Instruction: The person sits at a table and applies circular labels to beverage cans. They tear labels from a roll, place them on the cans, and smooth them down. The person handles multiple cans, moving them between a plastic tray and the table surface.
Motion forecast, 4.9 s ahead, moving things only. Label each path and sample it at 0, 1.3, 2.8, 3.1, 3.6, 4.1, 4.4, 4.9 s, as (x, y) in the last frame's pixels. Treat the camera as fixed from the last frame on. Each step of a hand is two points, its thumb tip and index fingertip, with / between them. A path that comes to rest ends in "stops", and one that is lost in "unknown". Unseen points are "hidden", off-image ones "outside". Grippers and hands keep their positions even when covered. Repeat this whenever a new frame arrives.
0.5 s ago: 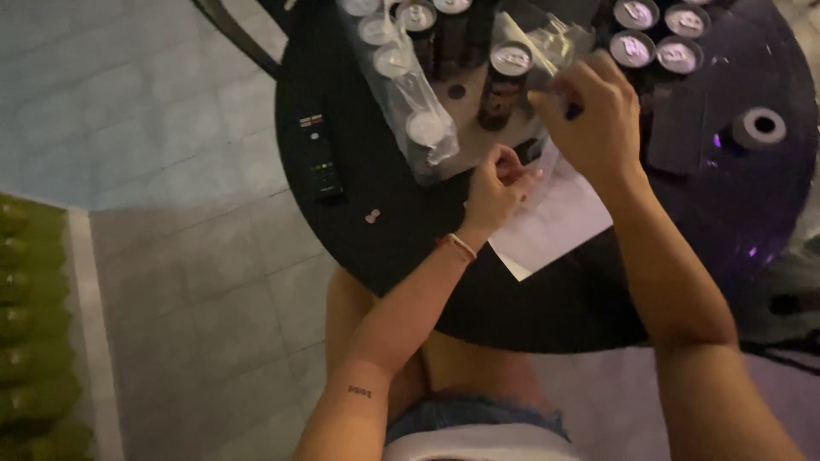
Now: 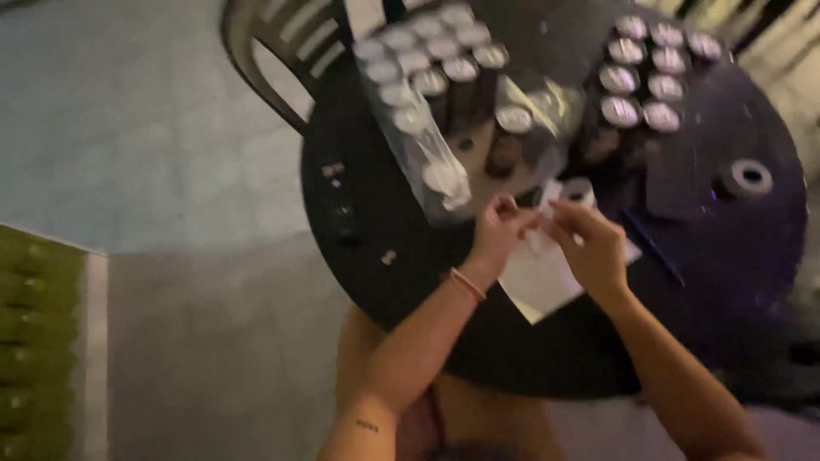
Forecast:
white label roll with loose strip: (571, 196) (569, 196) (566, 194) (548, 229) (583, 200) (584, 200) (551, 217) (560, 198)
small sticker label: hidden (544, 224) (538, 230) (521, 165) (511, 148) hidden hidden hidden
right hand: (547, 225)/(551, 203) (551, 223)/(551, 222) (545, 228)/(549, 232) (525, 170)/(529, 164) (513, 152)/(520, 147) (511, 150)/(532, 150) (495, 152)/(529, 89) (498, 160)/(506, 108)

